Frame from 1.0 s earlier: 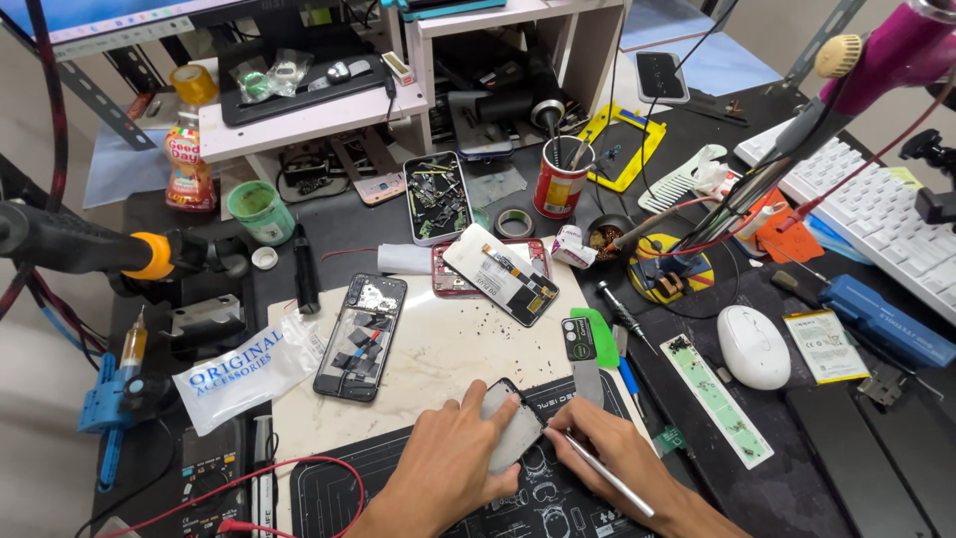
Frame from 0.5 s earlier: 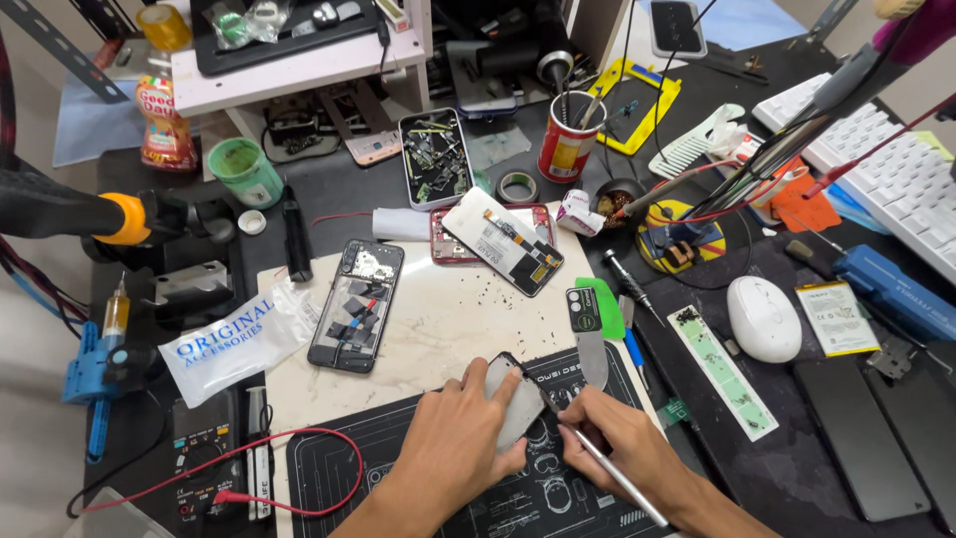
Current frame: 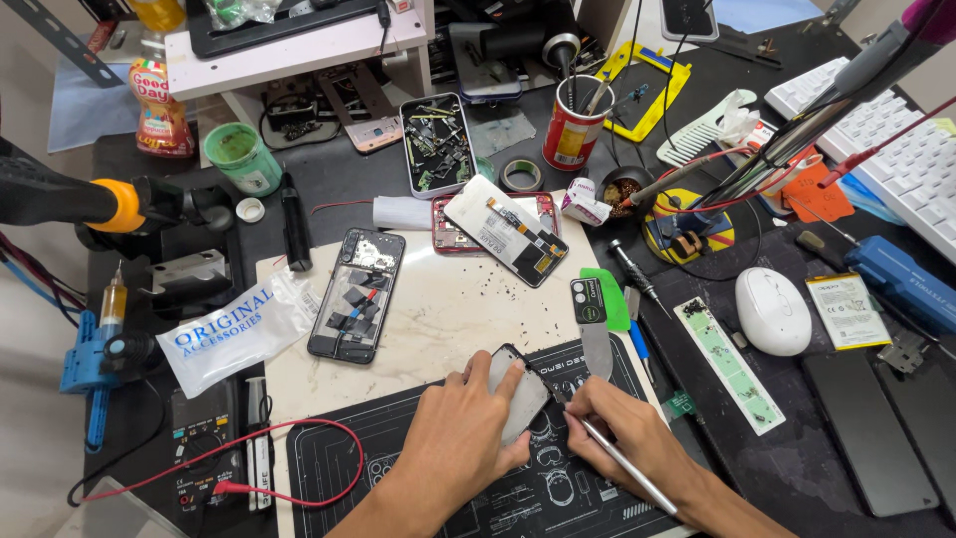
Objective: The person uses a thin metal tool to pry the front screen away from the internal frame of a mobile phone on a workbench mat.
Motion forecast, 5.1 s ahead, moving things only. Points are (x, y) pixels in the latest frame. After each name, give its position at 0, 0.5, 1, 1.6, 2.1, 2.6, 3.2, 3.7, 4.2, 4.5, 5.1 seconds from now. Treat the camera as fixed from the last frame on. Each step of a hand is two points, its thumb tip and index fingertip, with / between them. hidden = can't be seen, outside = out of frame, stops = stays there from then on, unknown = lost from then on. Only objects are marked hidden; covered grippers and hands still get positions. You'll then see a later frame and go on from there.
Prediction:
phone frame with gray panel and black rim: (512, 396) (514, 395) (513, 397) (515, 399) (514, 401) (515, 407) (522, 385) (522, 392) (519, 380) (522, 382) (537, 395)
thin silver metal tool: (624, 465) (633, 456) (624, 469) (626, 469) (625, 464) (620, 458) (622, 393) (596, 430) (618, 413) (634, 398) (646, 393)
left hand: (526, 445)/(510, 363) (526, 446)/(510, 362) (534, 442)/(510, 363) (533, 447)/(508, 366) (530, 449)/(508, 368) (525, 454)/(511, 375) (534, 447)/(518, 359) (535, 452)/(514, 365) (532, 440)/(513, 345) (538, 441)/(520, 349) (548, 452)/(535, 358)
right hand: (565, 428)/(579, 413) (572, 418)/(583, 403) (567, 427)/(578, 413) (568, 429)/(578, 411) (564, 424)/(575, 409) (562, 425)/(568, 409) (555, 379)/(557, 367) (557, 372)/(563, 365) (565, 364)/(583, 370) (567, 363)/(557, 350) (569, 367)/(560, 375)

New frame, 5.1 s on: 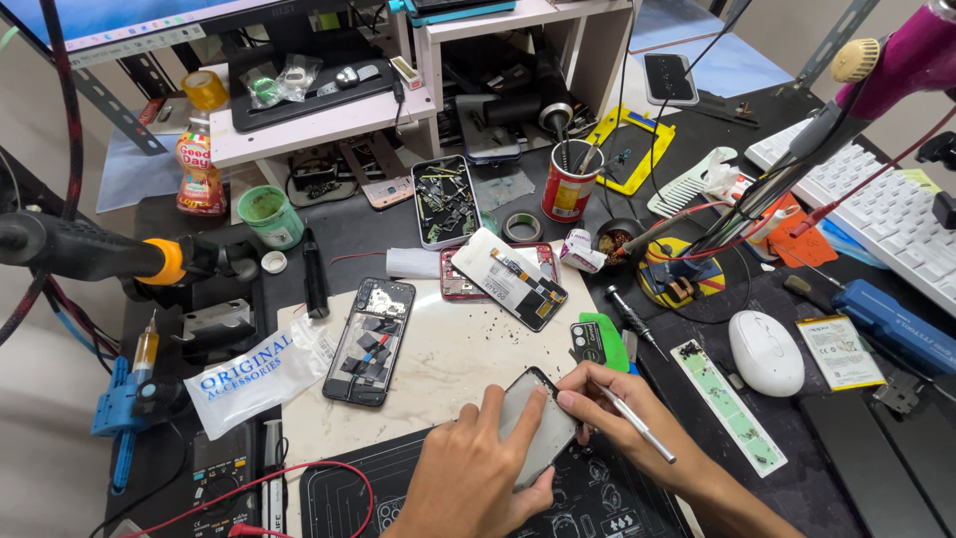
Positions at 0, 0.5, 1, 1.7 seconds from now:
thin silver metal tool: (635, 421) (656, 412) (654, 424) (639, 417)
left hand: (545, 482)/(530, 390) (551, 485)/(512, 383) stops
right hand: (563, 398)/(555, 407) (579, 402)/(562, 404) (574, 394)/(578, 415) (576, 402)/(571, 403)

